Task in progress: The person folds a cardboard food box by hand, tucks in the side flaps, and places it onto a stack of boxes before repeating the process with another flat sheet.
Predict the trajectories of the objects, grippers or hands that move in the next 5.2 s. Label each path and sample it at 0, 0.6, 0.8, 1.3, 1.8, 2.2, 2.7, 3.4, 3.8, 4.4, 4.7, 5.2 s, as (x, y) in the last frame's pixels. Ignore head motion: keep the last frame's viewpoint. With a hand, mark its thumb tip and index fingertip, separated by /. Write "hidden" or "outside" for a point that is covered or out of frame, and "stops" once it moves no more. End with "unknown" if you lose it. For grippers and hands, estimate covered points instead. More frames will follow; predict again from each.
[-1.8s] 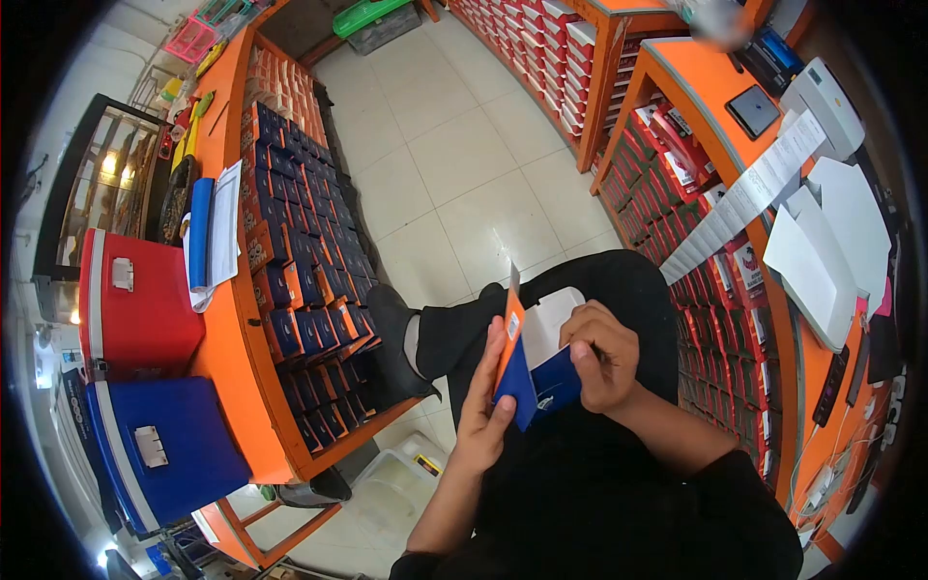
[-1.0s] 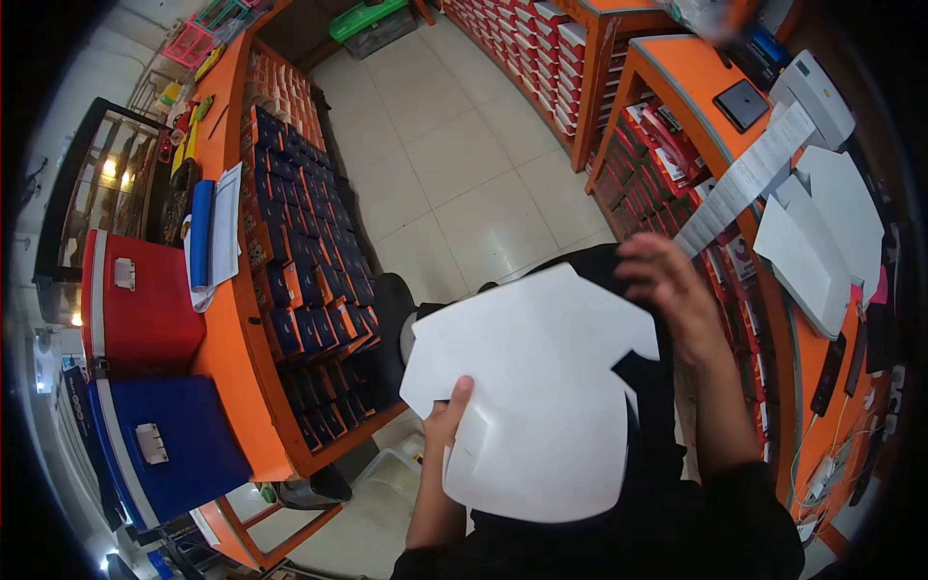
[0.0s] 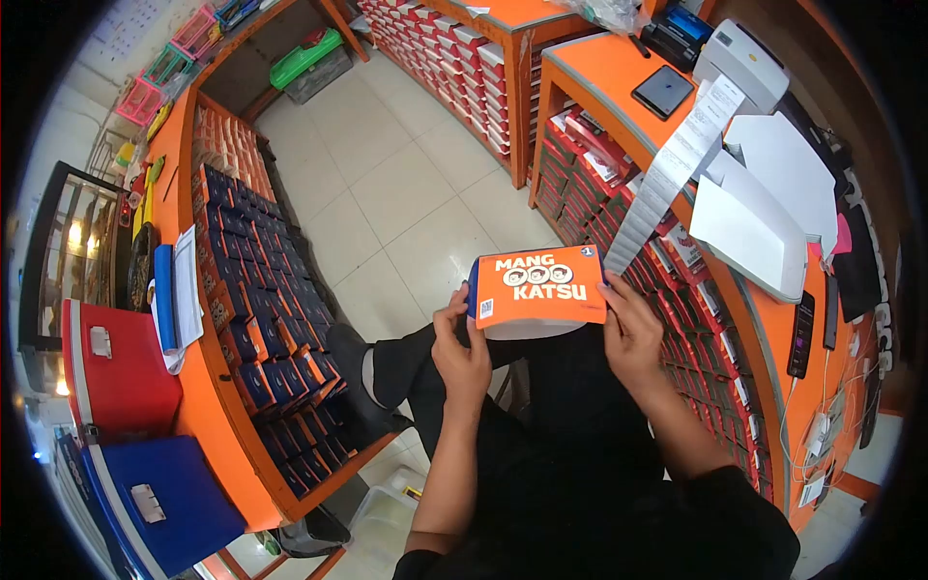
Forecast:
blue and orange cardboard food box: (538, 291) (541, 276) (537, 255) (567, 331) (570, 413) (546, 449) (517, 440) (502, 423) (510, 400) (524, 415) (519, 416) (516, 418)
left hand: (470, 310)/(464, 301) (475, 299)/(483, 290) (480, 296)/(476, 282) (371, 402)/(412, 301) (538, 430)/(536, 327) (509, 463)/(531, 371) (410, 470)/(496, 392) (416, 458)/(483, 373) (390, 421)/(362, 421) (459, 397)/(473, 392) (483, 393)/(500, 383) (396, 409)/(328, 357)
right hand: (608, 305)/(600, 286) (599, 271)/(603, 252) (597, 268)/(619, 235) (640, 296)/(619, 252) (583, 384)/(590, 309) (563, 468)/(550, 358) (574, 454)/(527, 368) (551, 449)/(511, 358) (558, 453)/(545, 350) (583, 451)/(538, 379) (557, 454)/(514, 376) (605, 425)/(534, 349)

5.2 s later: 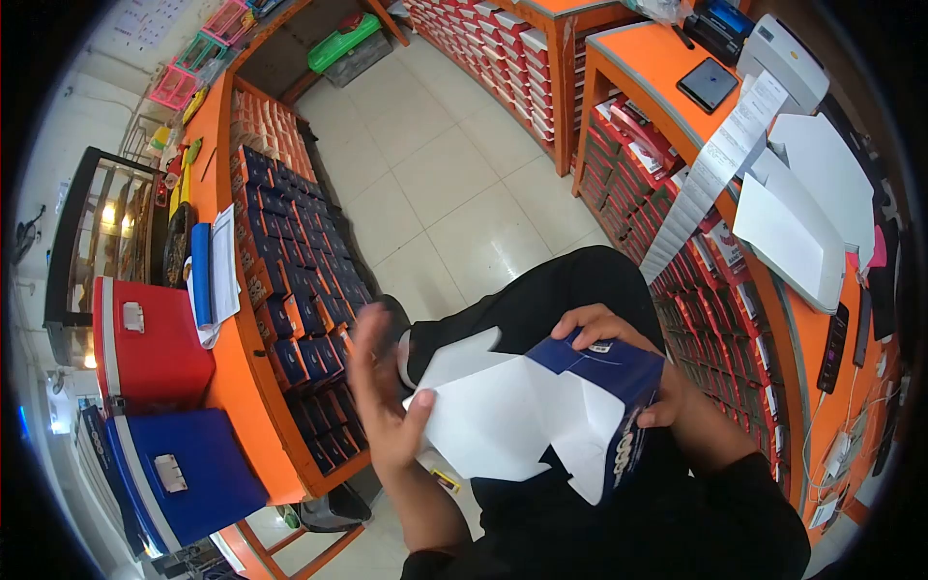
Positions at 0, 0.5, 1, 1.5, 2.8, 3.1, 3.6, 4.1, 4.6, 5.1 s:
blue and orange cardboard food box: (551, 409) (545, 405) (558, 420) (570, 374) (527, 338) (507, 350) (548, 446) (551, 445) (465, 430) (389, 406)
left hand: (431, 393)/(367, 337) (463, 431)/(518, 393) (495, 396)/(529, 350) (529, 372)/(530, 351) (533, 412)/(469, 372) (439, 390)/(424, 376) (512, 464)/(505, 432) (512, 467)/(500, 427) (395, 428)/(419, 405) (392, 420)/(401, 413)
right hand: (638, 422)/(574, 339) (584, 435)/(560, 337) (580, 412)/(536, 339) (593, 298)/(539, 311) (608, 300)/(557, 304) (565, 367)/(578, 313) (584, 452)/(573, 411) (579, 452)/(567, 409) (516, 448)/(490, 456) (567, 341)/(539, 310)

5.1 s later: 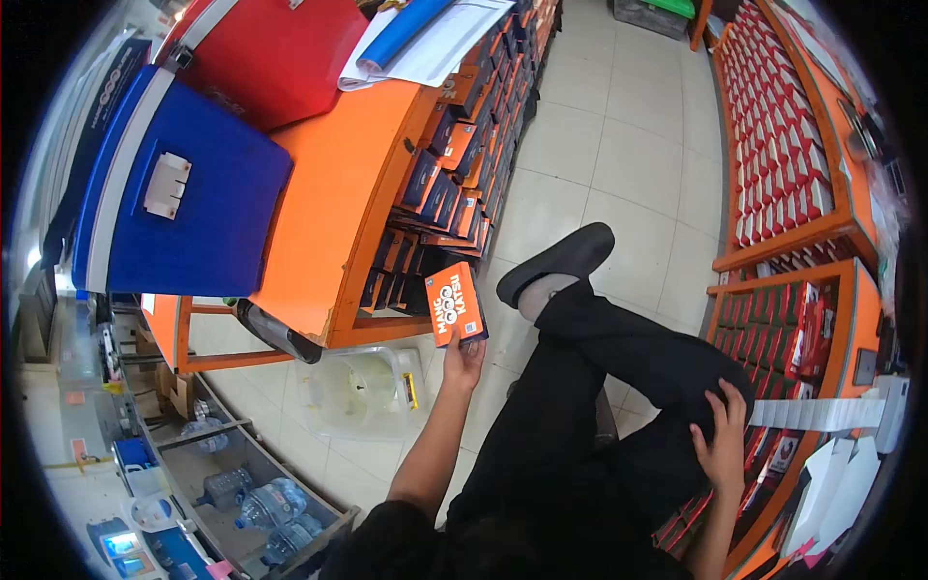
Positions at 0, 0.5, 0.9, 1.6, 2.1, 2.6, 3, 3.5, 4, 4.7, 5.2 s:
blue and orange cardboard food box: (455, 304) (451, 275) (449, 279) (473, 288) (490, 295) stops
stack of unfolded cardboard box sheets: (829, 493) (829, 493) (837, 490) (852, 456) (655, 466) (703, 497) (690, 481) (551, 438) (576, 401) (567, 422) (573, 408)
left hand: (451, 322)/(461, 321) (473, 292)/(456, 278) (471, 290)/(456, 284) (462, 289)/(450, 288) (602, 405)/(646, 400) (684, 482)/(673, 457) (615, 524)/(625, 505) (483, 464)/(484, 457) (507, 447)/(507, 427) (493, 454)/(505, 444) (507, 438)/(523, 410)
right hand: (697, 426)/(710, 390) (737, 455)/(749, 433) (809, 502)/(829, 499) (803, 520)/(810, 514) (701, 549)/(699, 542) (784, 505)/(754, 510) (761, 500)/(746, 490) (604, 445)/(615, 425) (624, 394)/(646, 353) (607, 458)/(642, 399) (616, 453)/(644, 390)

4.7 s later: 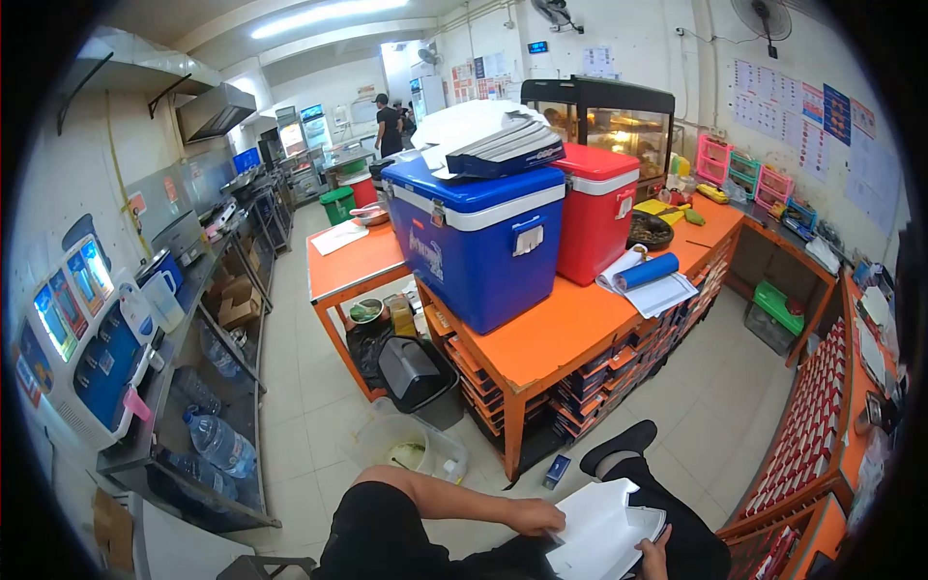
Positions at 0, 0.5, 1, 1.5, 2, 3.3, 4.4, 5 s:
stack of unfolded cardboard box sheets: (603, 532) (610, 526) (599, 527) (585, 543) (614, 512) (661, 512) (689, 527) (752, 480)
left hand: (540, 532)/(556, 527) (563, 522)/(581, 512) (601, 486)/(613, 472) (585, 493)/(591, 482) (619, 437)/(607, 431) (642, 493)/(637, 459) (642, 508)/(673, 473) (705, 468)/(719, 430)
right hand: (634, 543)/(661, 527) (639, 546)/(664, 523) (633, 561)/(667, 516) (627, 550)/(650, 509) (644, 556)/(691, 506) (682, 564)/(710, 534) (638, 573)/(698, 559) (722, 551)/(760, 514)

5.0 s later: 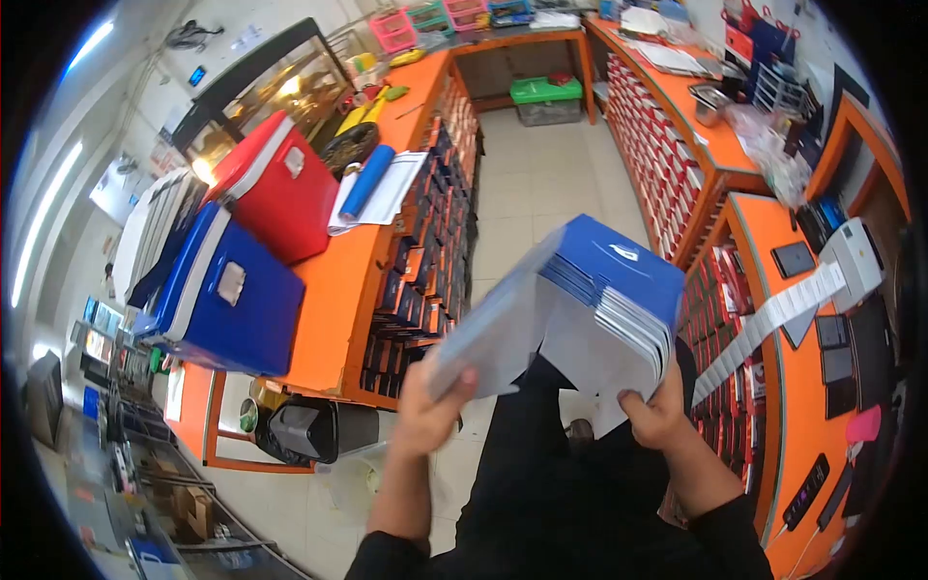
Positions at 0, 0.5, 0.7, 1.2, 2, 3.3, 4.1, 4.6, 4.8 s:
stack of unfolded cardboard box sheets: (573, 312) (571, 315) (591, 315) (593, 320) (635, 361) (753, 376) (829, 382) stops
blue and orange cardboard food box: hidden hidden hidden hidden hidden hidden (715, 306) (593, 376) (561, 386)
left hand: (476, 366)/(457, 313) (514, 310)/(510, 299) (552, 317)/(547, 280) (569, 311)/(523, 262) (618, 354)/(628, 320) (771, 430)/(778, 416) (720, 354)/(706, 361) (570, 442)/(592, 413) (549, 421)/(542, 423)
right hand: (625, 389)/(636, 320) (614, 348)/(634, 297) (587, 363)/(629, 310) (623, 367)/(654, 320) (630, 378)/(660, 359) (791, 443)/(789, 406) (803, 424)/(843, 429) (613, 412)/(628, 360) (580, 396)/(585, 376)

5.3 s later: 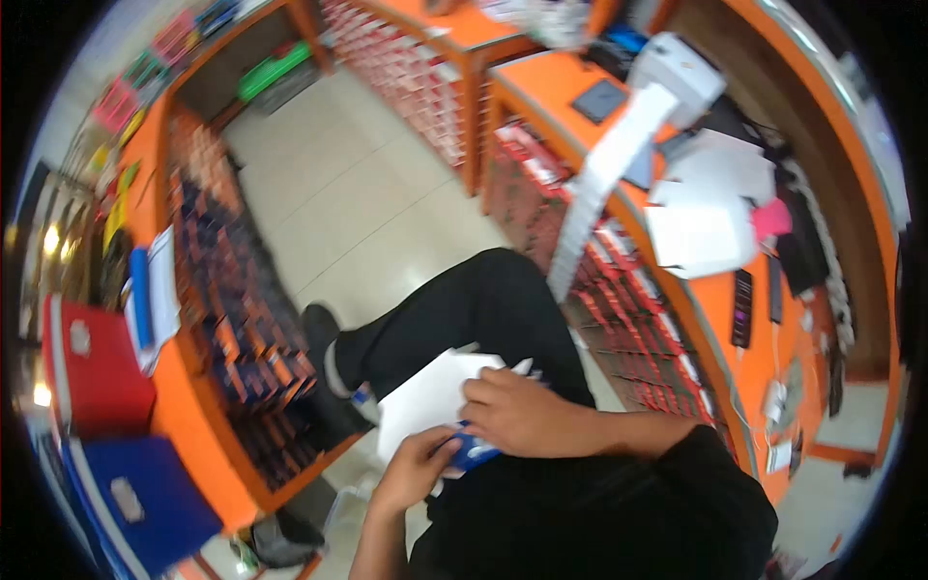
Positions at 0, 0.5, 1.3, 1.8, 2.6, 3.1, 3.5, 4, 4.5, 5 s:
blue and orange cardboard food box: (447, 410) (432, 401) (448, 342) (439, 341) (468, 363) (463, 369) (456, 365) (396, 362) (382, 377) (398, 404)
left hand: (457, 439)/(466, 438) (434, 422)/(442, 422) (452, 393)/(436, 363) (443, 398)/(427, 370) (471, 385)/(449, 334) (464, 415)/(459, 377) (462, 403)/(429, 351) (326, 411)/(324, 374) (330, 411)/(326, 381) (380, 449)/(328, 411)
right hand: (474, 430)/(470, 418) (475, 417)/(464, 403) (473, 379)/(452, 361) (464, 391)/(444, 375) (471, 355)/(471, 338) (465, 358)/(463, 334) (453, 373)/(452, 346) (493, 287)/(446, 285) (438, 366)/(429, 300) (461, 387)/(440, 337)

